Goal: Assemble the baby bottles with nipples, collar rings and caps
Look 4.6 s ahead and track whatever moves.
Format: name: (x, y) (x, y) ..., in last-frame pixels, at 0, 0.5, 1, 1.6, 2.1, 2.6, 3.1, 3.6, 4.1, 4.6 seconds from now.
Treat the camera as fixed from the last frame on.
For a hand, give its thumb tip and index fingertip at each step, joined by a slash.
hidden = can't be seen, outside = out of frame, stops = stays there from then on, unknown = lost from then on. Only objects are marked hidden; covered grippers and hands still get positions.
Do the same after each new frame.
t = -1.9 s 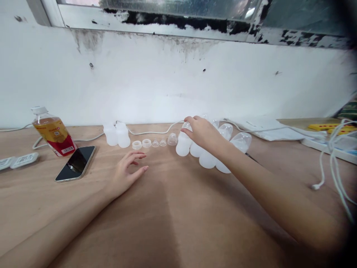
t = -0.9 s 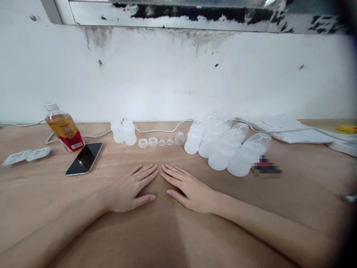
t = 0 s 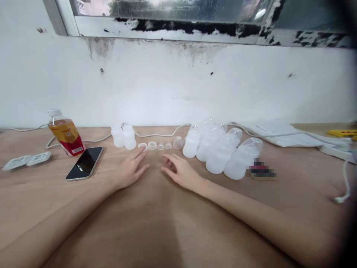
white collar ring: (143, 147) (147, 163) (144, 157) (147, 160) (150, 163) (152, 165) (158, 167) stops
clear silicone nipple: (161, 147) (159, 149) (160, 171) (165, 157) (165, 155) (153, 165) (158, 167) stops
left hand: (149, 167)/(149, 152) (148, 164)/(149, 162) (147, 163)/(146, 150) (150, 166)/(146, 156) (152, 170)/(149, 157) (154, 172)/(152, 160) (156, 168)/(156, 162) (156, 166)/(156, 167) (155, 167)/(154, 167) (155, 170)/(151, 171)
right hand: (164, 168)/(161, 156) (161, 146)/(160, 148) (162, 175)/(160, 168) (165, 159)/(167, 155) (166, 158)/(166, 148) (160, 172)/(153, 165) (159, 164)/(157, 165) (160, 166)/(159, 168) (160, 167)/(158, 166) (160, 169)/(159, 167)

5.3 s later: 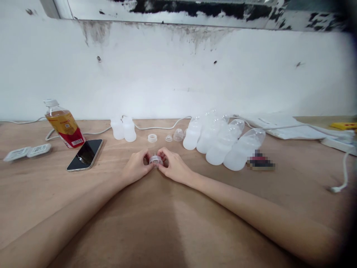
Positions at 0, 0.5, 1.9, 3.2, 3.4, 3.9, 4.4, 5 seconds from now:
frosted baby bottle body: (117, 128) (117, 128) hidden (146, 151) (145, 152) (147, 152) (145, 157) (149, 157)
white collar ring: (156, 159) (156, 159) (160, 155) (167, 145) (166, 145) (163, 145) (162, 150) (167, 154)
clear silicone nipple: (156, 159) (156, 157) (160, 155) (167, 144) (167, 142) (168, 143) (168, 149) hidden
left hand: (155, 162)/(150, 162) (154, 162)/(152, 162) (135, 121)/(120, 105) (150, 160)/(149, 146) (148, 159)/(147, 146) (148, 160)/(145, 148) (146, 158)/(146, 153) (150, 163)/(149, 150)
right hand: (159, 163)/(157, 159) (160, 162)/(158, 158) (160, 152)/(158, 151) (172, 140)/(170, 137) (170, 143)/(169, 142) (167, 148)/(166, 141) (166, 159)/(163, 141) (167, 145)/(163, 154)

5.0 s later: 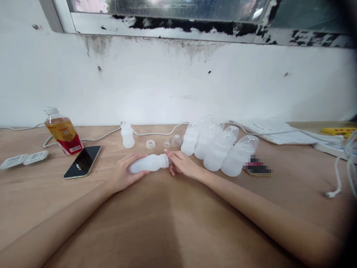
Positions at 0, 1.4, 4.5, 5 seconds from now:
frosted baby bottle body: (147, 164) (144, 162) (133, 149) (132, 149)
white collar ring: (165, 161) (162, 158) (146, 138) (145, 137)
clear silicone nipple: hidden (167, 158) (150, 134) (149, 132)
clear dome cap: (176, 140) (176, 140) (176, 140) (161, 152)
left hand: (148, 170)/(147, 157) (147, 169)/(146, 156) (135, 154)/(130, 145) (135, 153)/(130, 146)
right hand: (165, 152)/(161, 161) (162, 165)/(159, 156) (162, 135)/(165, 131) (158, 155)/(162, 147)

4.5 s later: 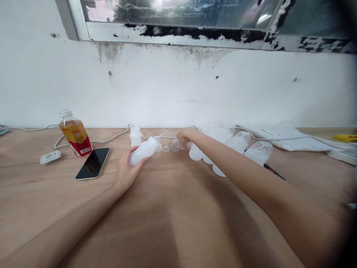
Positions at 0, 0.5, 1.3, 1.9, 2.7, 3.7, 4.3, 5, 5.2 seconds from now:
frosted baby bottle body: (143, 152) (142, 152) (148, 157) (152, 164) (155, 169) (207, 157) stops
white collar ring: (156, 141) (154, 140) (162, 151) (167, 159) (171, 164) hidden hidden hidden hidden
clear silicone nipple: (160, 138) (159, 136) (167, 148) (173, 157) (177, 162) hidden hidden hidden hidden
clear dome cap: (184, 144) (171, 156) (178, 156) (180, 156) (180, 162) (216, 138) hidden hidden hidden
left hand: (145, 157)/(139, 148) (145, 156)/(140, 149) (151, 163)/(147, 154) (154, 170)/(152, 158) (158, 175)/(156, 162) (157, 175)/(158, 161) (159, 191)/(164, 168) (158, 195)/(163, 174) (158, 189)/(163, 173)
right hand: (170, 138)/(172, 134) (169, 159)/(172, 151) (175, 162)/(177, 150) (177, 164)/(175, 149) (178, 170)/(172, 156) (209, 142)/(213, 137) (180, 176)/(171, 156) (169, 199)/(161, 177) (169, 189)/(161, 173)

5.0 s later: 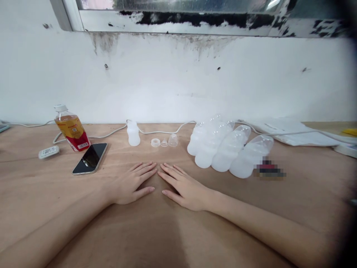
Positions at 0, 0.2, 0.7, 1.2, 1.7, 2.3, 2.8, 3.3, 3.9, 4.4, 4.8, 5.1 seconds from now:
white collar ring: (156, 142) (156, 142) (157, 143) (152, 164) (144, 154) (146, 155) (148, 158) (152, 161) (155, 161) (159, 165) stops
clear silicone nipple: (164, 143) (164, 143) (163, 152) (161, 162) (161, 162) (166, 153) (169, 144) (153, 160) (155, 161) (159, 165) stops
left hand: (153, 190)/(160, 169) (154, 184)/(159, 168) (159, 149)/(159, 141) (152, 169)/(155, 165) (146, 160)/(144, 147) (148, 161)/(145, 150) (150, 166)/(147, 154) (153, 170)/(152, 159) (155, 170)/(155, 158) (158, 165)/(157, 165) (157, 163)/(156, 166) (155, 164)/(155, 165)
right hand: (164, 193)/(158, 172) (164, 183)/(158, 168) (163, 140)/(163, 143) (162, 166)/(161, 161) (163, 165)/(162, 161) (167, 153)/(166, 152) (170, 150)/(171, 139) (161, 165)/(152, 162) (158, 159)/(155, 154) (160, 162)/(160, 164) stops

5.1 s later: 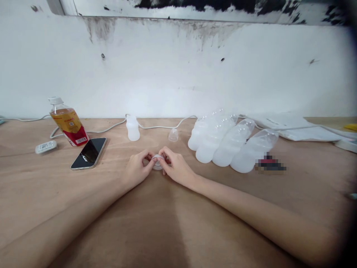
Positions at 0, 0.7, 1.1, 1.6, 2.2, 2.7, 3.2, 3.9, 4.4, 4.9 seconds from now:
white collar ring: (157, 162) (157, 161) (156, 162) (156, 162) (157, 160) (157, 161) (158, 160) (157, 160) (157, 159) (160, 153)
clear silicone nipple: (157, 162) (157, 161) (156, 162) (156, 161) (157, 159) (157, 161) (158, 160) (157, 160) (158, 155) (163, 150)
left hand: (156, 159)/(156, 160) (157, 163)/(154, 161) (156, 165)/(154, 162) (154, 165)/(154, 160) (154, 162)/(154, 158) (156, 159)/(156, 158) (155, 157)/(156, 157) (154, 159)/(155, 157) (154, 162)/(156, 155) (143, 133)/(137, 125)
right hand: (159, 158)/(160, 160) (159, 166)/(158, 159) (159, 165)/(159, 160) (159, 167)/(158, 160) (158, 163)/(158, 157) (159, 158)/(158, 159) (160, 157)/(158, 159) (160, 158)/(158, 158) (157, 157)/(159, 149) (160, 155)/(161, 147)

